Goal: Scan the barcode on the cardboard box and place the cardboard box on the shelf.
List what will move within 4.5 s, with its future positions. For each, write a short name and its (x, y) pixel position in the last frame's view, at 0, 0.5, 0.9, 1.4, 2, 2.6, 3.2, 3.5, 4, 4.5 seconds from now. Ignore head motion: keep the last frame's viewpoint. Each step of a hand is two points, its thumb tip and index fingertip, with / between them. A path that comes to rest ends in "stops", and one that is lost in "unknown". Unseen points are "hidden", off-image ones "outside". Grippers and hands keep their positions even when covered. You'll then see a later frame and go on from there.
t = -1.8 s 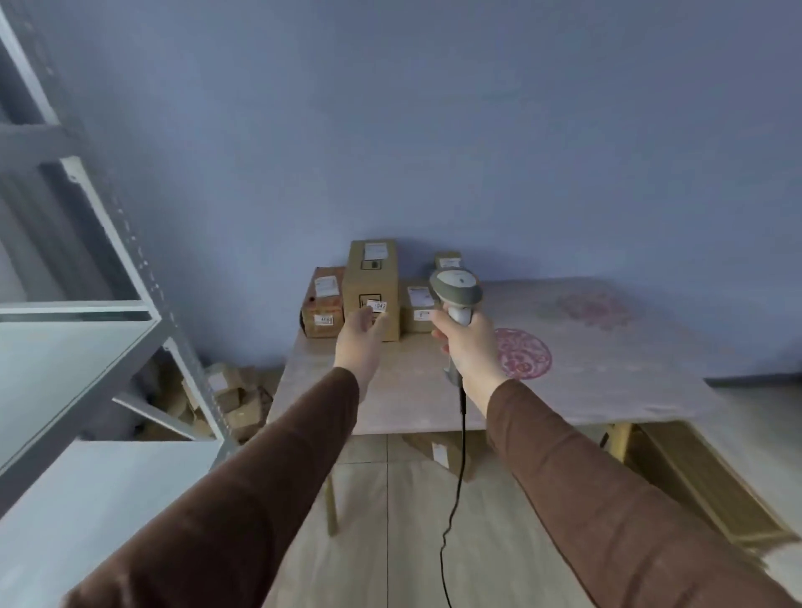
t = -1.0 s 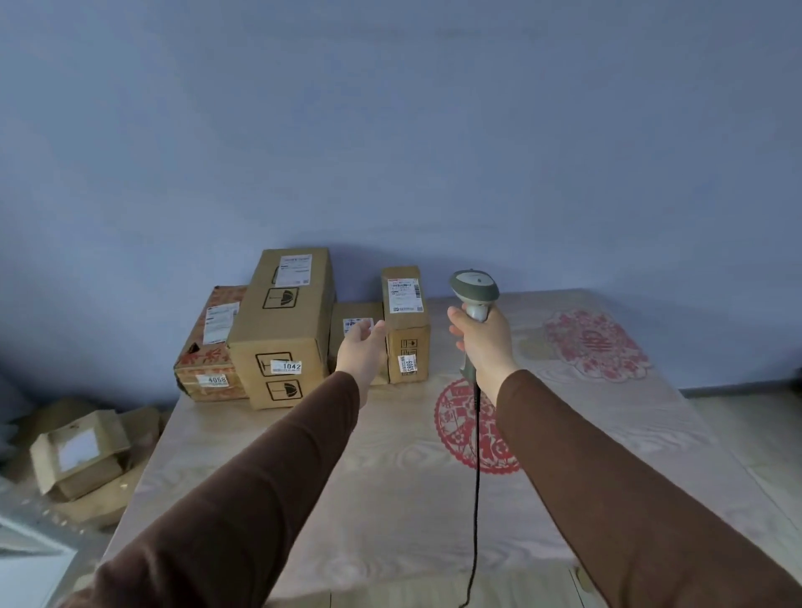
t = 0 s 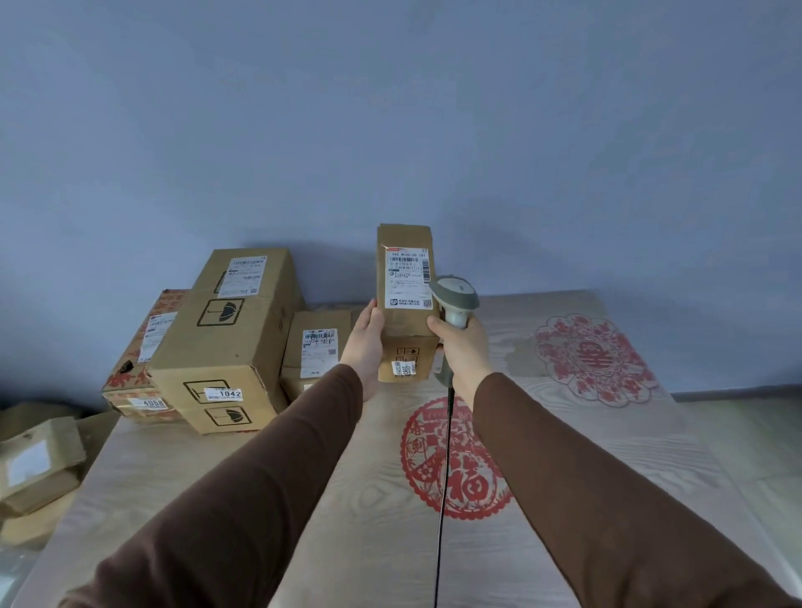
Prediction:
gray corded barcode scanner: (456, 308) (701, 289) outside outside hidden hidden outside hidden hidden hidden
tall narrow cardboard box: (406, 298) (593, 206) outside outside (778, 4) outside hidden hidden hidden hidden
left hand: (378, 309)/(380, 298) (516, 301)/(519, 291) (691, 248)/(655, 250) (673, 217)/(652, 209) (657, 274)/(649, 241) (707, 326)/(675, 268) unknown
right hand: (429, 322)/(435, 312) (637, 309)/(643, 281) (801, 308)/outside outside unknown

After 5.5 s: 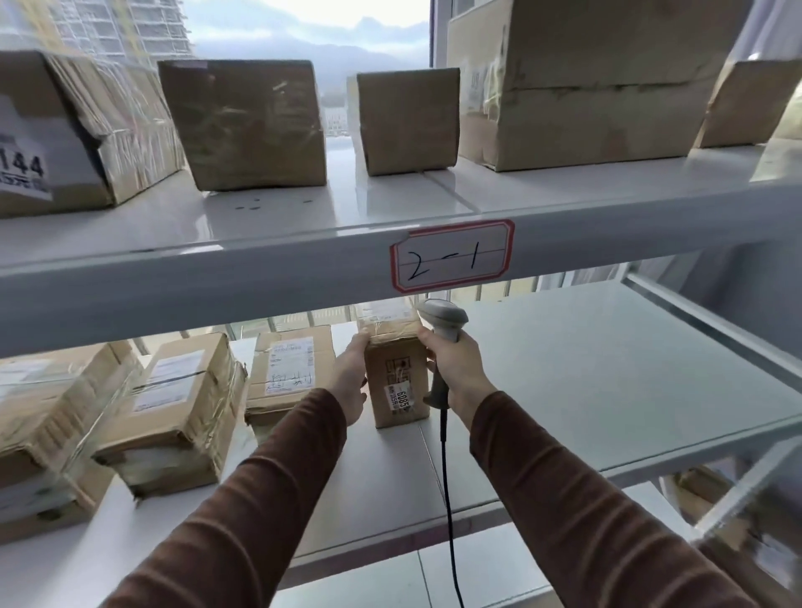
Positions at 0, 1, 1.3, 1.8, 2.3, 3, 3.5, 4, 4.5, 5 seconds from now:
gray corded barcode scanner: (444, 326) outside outside hidden hidden outside hidden hidden hidden hidden
left hand: (369, 332)/(385, 342) outside/(775, 413) outside unknown
right hand: (416, 326)/(421, 330) outside outside unknown

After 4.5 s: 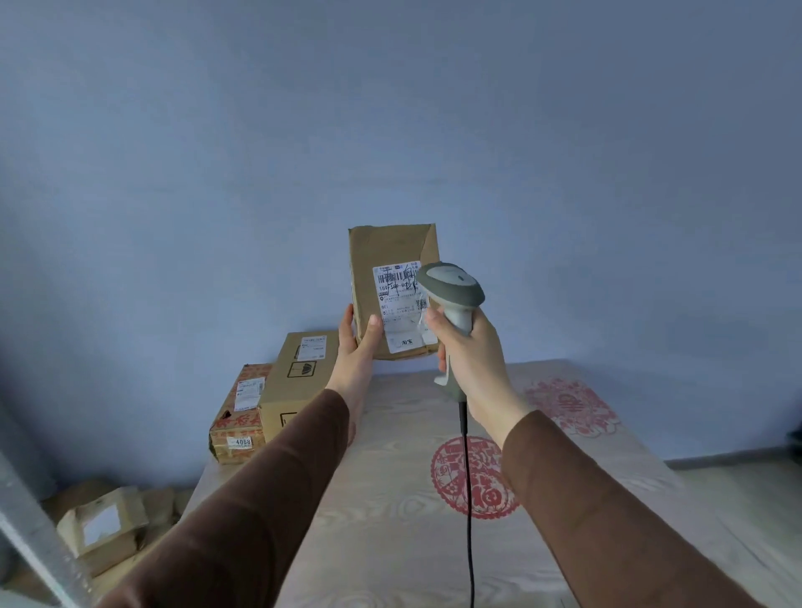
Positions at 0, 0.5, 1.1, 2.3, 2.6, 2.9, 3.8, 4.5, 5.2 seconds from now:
gray corded barcode scanner: (454, 302) (458, 296) (467, 302) (65, 456) outside outside outside outside (334, 381)
small flat cardboard box: (395, 291) (403, 272) (410, 273) outside outside hidden hidden hidden hidden
left hand: (378, 313)/(357, 299) (383, 300)/(361, 282) (388, 304)/(366, 284) outside outside unknown
right hand: (429, 307)/(435, 314) (432, 295)/(443, 309) (440, 300)/(446, 310) outside/(26, 472) outside outside unknown

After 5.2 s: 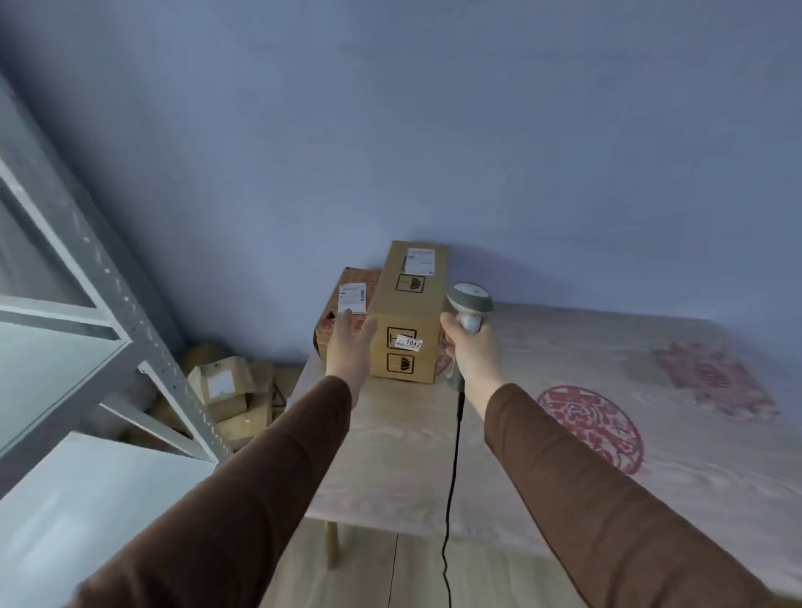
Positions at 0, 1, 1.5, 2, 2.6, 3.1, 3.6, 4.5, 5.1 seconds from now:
gray corded barcode scanner: (470, 311) (460, 303) (565, 293) outside outside outside outside hidden hidden
large cardboard box with umbrella symbols: (409, 310) (412, 309) (488, 249) outside outside outside outside outside outside
left hand: (374, 315)/(357, 305) (380, 294)/(382, 299) (443, 268)/(455, 266) (751, 155)/(745, 206) outside outside outside outside outside
right hand: (444, 315)/(448, 323) (436, 307)/(446, 307) (532, 297)/(541, 290) outside outside outside outside unknown

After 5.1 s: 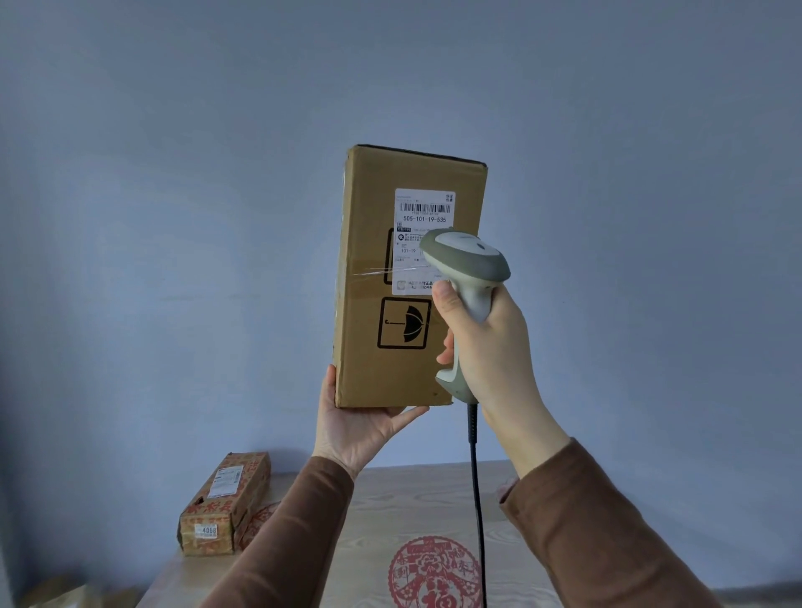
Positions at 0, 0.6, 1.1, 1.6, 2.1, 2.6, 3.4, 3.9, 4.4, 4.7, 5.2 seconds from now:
gray corded barcode scanner: (470, 283) (470, 274) (498, 286) (484, 365) (454, 361) (249, 401) outside outside outside outside outside
large cardboard box with umbrella symbols: (406, 277) (407, 276) (402, 272) (410, 252) (369, 259) (97, 320) outside outside outside outside outside
left hand: (351, 361)/(400, 364) (350, 361)/(400, 365) (345, 358)/(397, 361) (342, 347)/(399, 353) (295, 352)/(311, 341) (14, 431)/(46, 422) outside outside outside outside outside
right hand: (444, 279)/(450, 290) (442, 268)/(449, 281) (470, 284)/(477, 286) (447, 367)/(460, 353) (418, 364)/(437, 350) (201, 414)/(228, 397) outside outside outside outside outside

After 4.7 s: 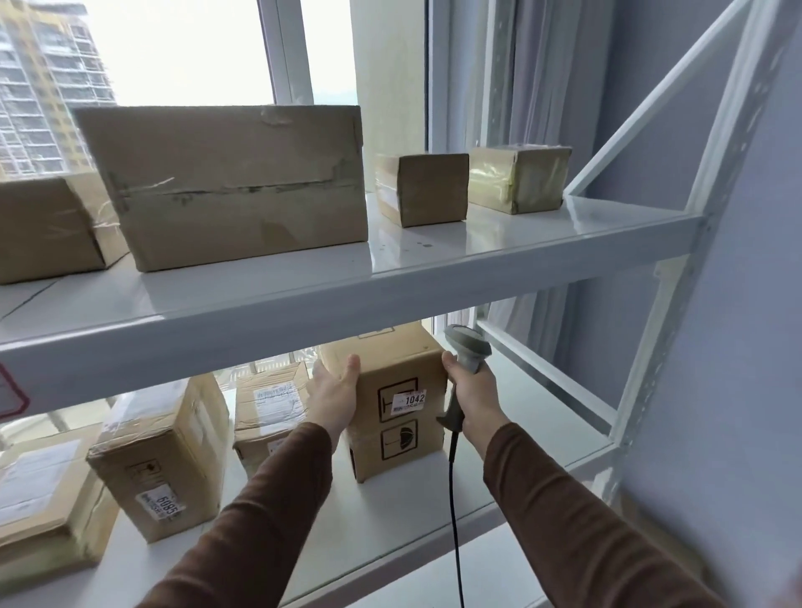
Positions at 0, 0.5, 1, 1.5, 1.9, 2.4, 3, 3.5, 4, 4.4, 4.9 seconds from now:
gray corded barcode scanner: (469, 352) (616, 390) outside outside outside outside hidden hidden hidden hidden hidden
left hand: (353, 353)/(322, 360) (549, 385)/(533, 359) outside outside outside outside unknown
right hand: (443, 354)/(449, 352) (582, 389)/(591, 386) outside outside outside outside unknown

